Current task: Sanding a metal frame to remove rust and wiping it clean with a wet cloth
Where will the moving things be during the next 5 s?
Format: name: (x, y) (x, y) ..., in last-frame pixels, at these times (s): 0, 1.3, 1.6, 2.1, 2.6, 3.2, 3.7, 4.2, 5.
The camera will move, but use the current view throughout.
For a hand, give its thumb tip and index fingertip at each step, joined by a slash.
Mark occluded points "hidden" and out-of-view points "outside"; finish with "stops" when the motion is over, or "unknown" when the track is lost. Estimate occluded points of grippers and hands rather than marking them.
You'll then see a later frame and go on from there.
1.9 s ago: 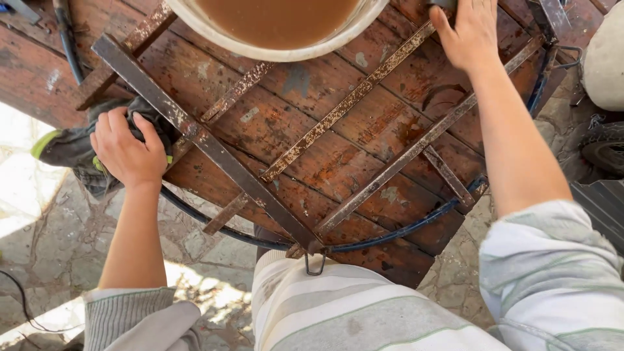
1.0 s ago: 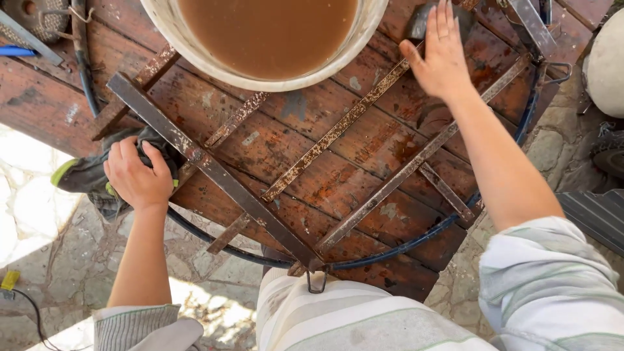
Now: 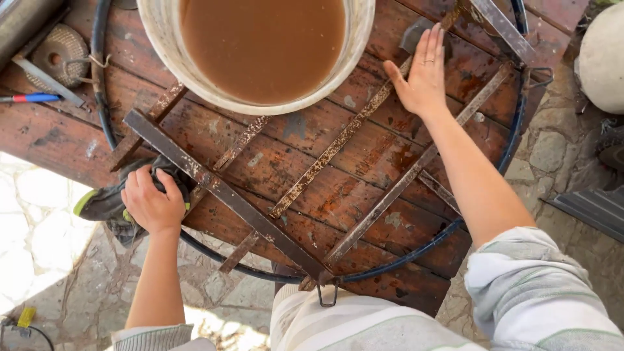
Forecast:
dark sandpaper piece: (421, 38) (315, 164) (301, 185) (314, 173) (321, 174) (266, 26) (275, 2) stops
gray cloth with green trim: (131, 197) (133, 199) (133, 197) (129, 197) (128, 199) (131, 201) (156, 233) (287, 205) (350, 141)
left hand: (157, 172)/(151, 169) (158, 171)/(152, 168) (156, 169)/(151, 167) (160, 170)/(154, 169) (160, 166)/(156, 166) (167, 166)/(161, 177) (193, 277)/(163, 241) (200, 307)/(203, 273) (195, 261)/(192, 230)
right hand: (389, 49)/(434, 22) (300, 213)/(317, 153) (292, 232)/(300, 168) (300, 232)/(308, 166) (322, 190)/(303, 179) (235, 41)/outside (247, 249)/(246, 201) (277, 180)/(319, 146) (324, 119)/(346, 102)

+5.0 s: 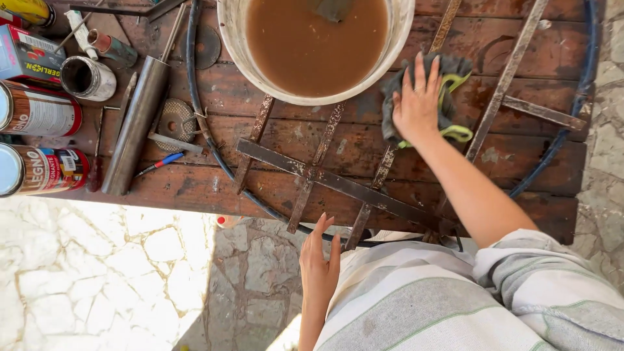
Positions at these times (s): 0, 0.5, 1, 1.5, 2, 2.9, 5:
dark sandpaper piece: (333, 9) (333, 9) (333, 9) (333, 9) (333, 9) outside hidden
gray cloth with green trim: (425, 99) (425, 102) (425, 104) (424, 107) (418, 163) outside outside
left hand: (337, 239)/(326, 215) (362, 241)/(353, 217) (370, 247)/(362, 223) (365, 256)/(360, 228) (345, 270)/(327, 239) outside outside

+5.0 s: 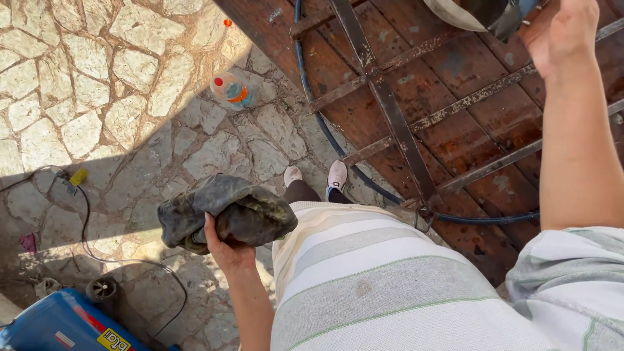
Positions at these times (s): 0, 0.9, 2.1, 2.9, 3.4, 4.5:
dark sandpaper piece: hidden (352, 151) (354, 147) (367, 142) stops
gray cloth with green trim: (226, 213) (160, 157) (198, 150) (221, 160) (229, 161) (223, 162)
left hand: (207, 213)/(217, 206) (147, 155)/(166, 150) (190, 147)/(205, 143) (213, 160)/(223, 153) (225, 161)/(231, 155) (219, 164)/(222, 157)

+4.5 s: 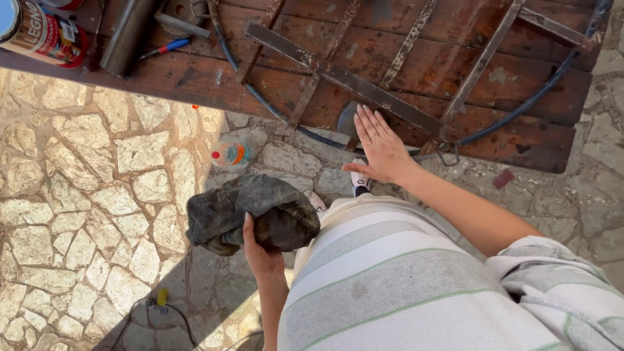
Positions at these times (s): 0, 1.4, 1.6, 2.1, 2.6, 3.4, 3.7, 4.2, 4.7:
dark sandpaper piece: (353, 120) (347, 130) (343, 126) (351, 120) (347, 137) (352, 145) (348, 148) (347, 128) (356, 133)
gray cloth with green trim: (252, 214) (258, 210) (261, 207) (259, 205) (258, 207) (255, 212) (247, 213) (226, 220) (204, 206)
left hand: (249, 216)/(249, 210) (254, 208)/(252, 206) (257, 207)/(254, 205) (258, 206)/(254, 204) (257, 209)/(251, 210) (254, 217)/(249, 213) (248, 217)/(245, 214) (223, 225)/(222, 226) (203, 204)/(201, 203)
right hand: (343, 175)/(352, 123) (339, 180)/(349, 125) (332, 175)/(346, 120) (339, 174)/(354, 120) (338, 188)/(348, 134) (336, 186)/(348, 133) (331, 185)/(348, 134) (315, 163)/(349, 118) (317, 159)/(357, 121)

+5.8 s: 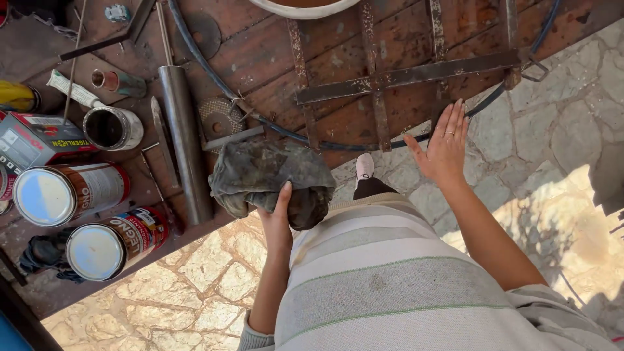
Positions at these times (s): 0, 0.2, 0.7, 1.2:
dark sandpaper piece: (440, 115) (439, 94) (438, 122) (437, 108)
gray cloth with green trim: (271, 181) (276, 180) (289, 180) (306, 177)
left hand: (293, 183)/(265, 183) (300, 183)/(275, 182) (314, 180)/(289, 181) (330, 179)/(302, 181)
right hand: (402, 133)/(449, 100) (399, 123)/(448, 89) (402, 150)/(442, 107) (400, 137)/(445, 94)

